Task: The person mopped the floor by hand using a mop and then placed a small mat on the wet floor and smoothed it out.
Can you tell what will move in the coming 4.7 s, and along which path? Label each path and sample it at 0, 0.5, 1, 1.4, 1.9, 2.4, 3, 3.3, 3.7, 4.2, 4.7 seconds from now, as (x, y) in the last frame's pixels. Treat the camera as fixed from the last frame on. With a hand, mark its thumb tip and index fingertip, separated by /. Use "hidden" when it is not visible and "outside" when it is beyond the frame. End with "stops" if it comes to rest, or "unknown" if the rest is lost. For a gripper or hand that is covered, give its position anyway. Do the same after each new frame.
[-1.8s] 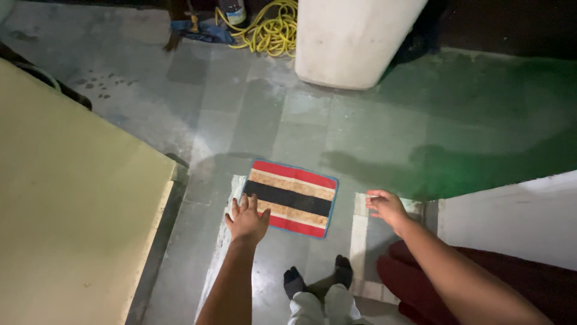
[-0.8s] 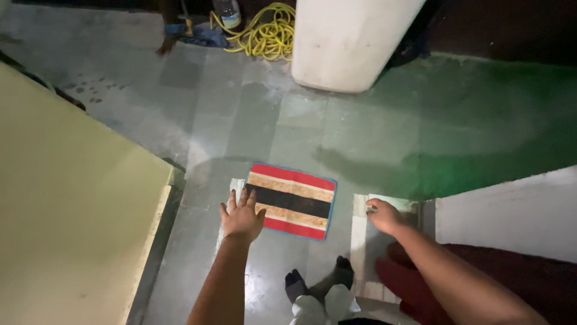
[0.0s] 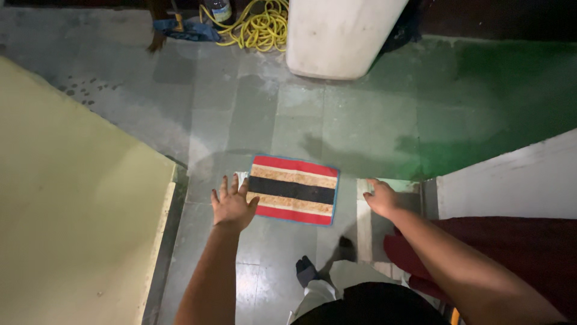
left hand: (257, 198)/(244, 178) (259, 197)/(245, 178) (259, 191)/(246, 171) (255, 181)/(242, 162) (247, 172)/(236, 152) (217, 171)/(207, 151) (228, 160)/(215, 138) (212, 146)/(192, 125) (192, 158)/(170, 139) (149, 162)/(122, 149) (114, 183)/(86, 177)
right hand: (364, 194)/(369, 178) (369, 193)/(373, 180) (373, 185)/(377, 174) (376, 175)/(379, 165) (365, 175)/(368, 166) (342, 169)/(348, 162) (299, 130)/(306, 104) (281, 116)/(287, 91) (263, 111)/(269, 86) (204, 113)/(202, 86) (141, 121)/(130, 96)

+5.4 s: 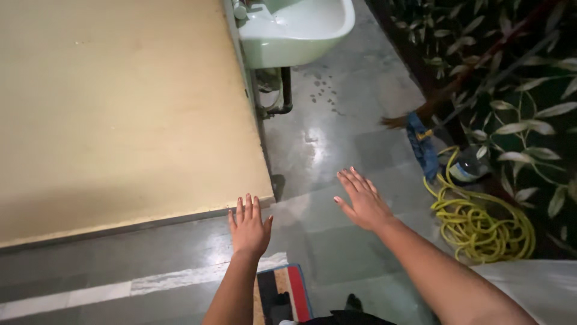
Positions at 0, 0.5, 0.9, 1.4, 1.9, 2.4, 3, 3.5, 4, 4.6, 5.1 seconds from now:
left hand: (271, 217)/(254, 197) (268, 203)/(248, 184) (255, 181)/(234, 161) (235, 162)/(210, 147) (209, 145)/(183, 131) (192, 115)/(166, 101) (190, 85)/(162, 75) (192, 68)/(165, 58) (222, 39)/(208, 20) (300, 30)/(298, 11) (354, 42)/(363, 29)
right hand: (337, 199)/(340, 174) (332, 176)/(330, 153) (312, 152)/(305, 128) (289, 124)/(278, 102) (253, 100)/(241, 79) (233, 76)/(218, 59) (224, 37)/(207, 22) (220, 16)/(202, 1) (244, 15)/outside (329, 21)/(323, 2) (410, 46)/(419, 26)

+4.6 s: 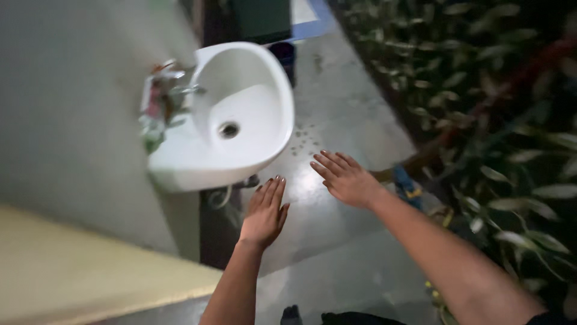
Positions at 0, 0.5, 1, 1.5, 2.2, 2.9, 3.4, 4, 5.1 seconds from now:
grass broom with red handle: (451, 134) (451, 134) (451, 134) (451, 134) (451, 134) (451, 134) (451, 134) (451, 134) (520, 26)
mop with grey handle and blue cloth: (473, 153) (473, 153) (473, 153) (473, 153) (473, 153) (473, 153) (473, 153) (473, 153) (547, 54)
left hand: (287, 205)/(281, 180) (368, 206)/(377, 185) (411, 201)/(404, 198) (426, 186)/(428, 175) (471, 188)/(472, 170) (452, 125)/(457, 108) (488, 65)/(502, 46) (521, 37)/(521, 11) (573, 16)/outside
right hand: (326, 183)/(313, 162) (452, 206)/(461, 180) (513, 229)/(533, 208) (531, 202)/(547, 178) outside (562, 130)/outside outside (571, 48)/outside outside

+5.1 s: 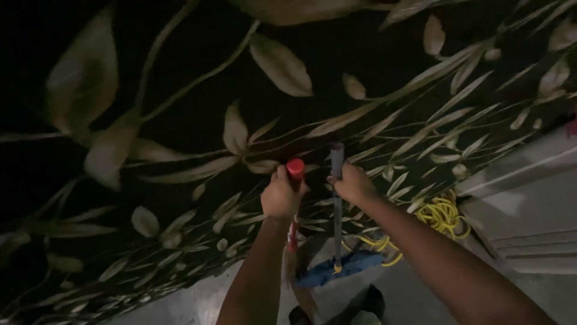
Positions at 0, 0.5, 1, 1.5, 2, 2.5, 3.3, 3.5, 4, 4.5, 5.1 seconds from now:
grass broom with red handle: (292, 235) (311, 221) (314, 212) (319, 216) (318, 221) (316, 221) (317, 224) (318, 226) (323, 226) (331, 216) (328, 219)
mop with grey handle and blue cloth: (338, 217) (338, 211) (328, 204) (324, 204) (322, 206) (323, 206) (328, 209) (332, 213) (336, 213) (336, 206) (343, 218)
left hand: (305, 185)/(287, 171) (323, 156)/(302, 146) (324, 155)/(302, 149) (315, 161)/(301, 138) (316, 167)/(308, 140) (311, 184)/(307, 143) (313, 177)/(316, 140) (316, 181)/(318, 142) (337, 192)/(335, 149) (330, 175)/(334, 137) (334, 179)/(340, 160)
right hand: (330, 177)/(339, 176) (333, 170)/(339, 164) (328, 168)/(335, 163) (322, 166)/(325, 156) (328, 169)/(326, 154) (323, 163)/(326, 152) (330, 161)/(335, 147) (333, 167)/(342, 152) (345, 165)/(353, 153) (344, 157)/(357, 134) (350, 176)/(362, 173)

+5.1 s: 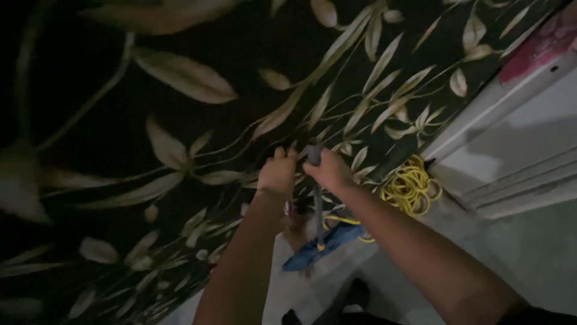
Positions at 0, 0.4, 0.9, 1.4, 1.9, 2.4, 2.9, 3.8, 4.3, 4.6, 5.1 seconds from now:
grass broom with red handle: (290, 211) (267, 223) (210, 266) (182, 280) (182, 273) (197, 271) (218, 274) (222, 253) (212, 256) (215, 255) (220, 252)
mop with grey handle and blue cloth: (318, 204) (312, 212) (283, 226) (246, 227) (231, 228) (253, 241) (268, 242) (264, 226) (251, 219) (254, 213) (258, 213)
left hand: (288, 170)/(291, 150) (264, 194)/(255, 179) (199, 197)/(203, 190) (173, 200)/(177, 196) (190, 211)/(166, 202) (206, 216)/(190, 209) (219, 198)/(208, 187) (218, 195)/(201, 192) (212, 210)/(189, 212) (212, 209)/(202, 218) (218, 196)/(200, 177)
right hand: (304, 164)/(316, 158) (302, 176)/(318, 178) (260, 188)/(271, 192) (215, 188)/(226, 183) (212, 192)/(228, 194) (231, 193)/(250, 196) (239, 193)/(259, 196) (245, 184)/(257, 188) (230, 174)/(241, 176) (231, 171)/(246, 170) (235, 178)/(240, 173)

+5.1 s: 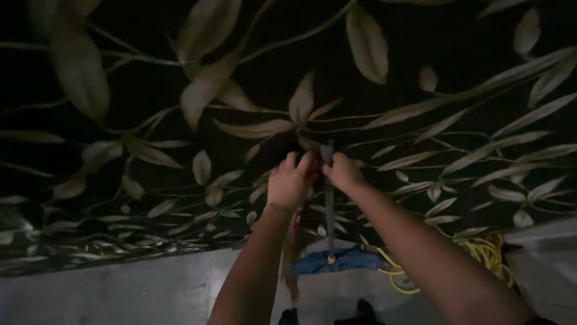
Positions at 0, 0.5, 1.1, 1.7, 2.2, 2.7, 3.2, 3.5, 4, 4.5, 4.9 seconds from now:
grass broom with red handle: (295, 223) (309, 219) (301, 223) (291, 230) (304, 214) (313, 217) (325, 216) (328, 225) (326, 206) (319, 215) (317, 218)
left hand: (314, 175)/(310, 152) (305, 166)/(307, 147) (307, 182)/(297, 151) (312, 180)/(312, 153) (307, 172)/(307, 155) (316, 173)/(307, 151) (325, 179)/(308, 148) (323, 183)/(302, 161) (328, 204)/(303, 181) (325, 213)/(301, 193) (326, 231)/(306, 210)
right hand: (325, 167)/(330, 165) (323, 163)/(326, 156) (322, 170)/(330, 167) (324, 176)/(330, 156) (320, 165)/(329, 141) (324, 157)/(332, 145) (333, 169)/(341, 162) (336, 177)/(343, 170) (316, 171)/(312, 167) (310, 177)/(304, 166) (318, 190)/(312, 177)

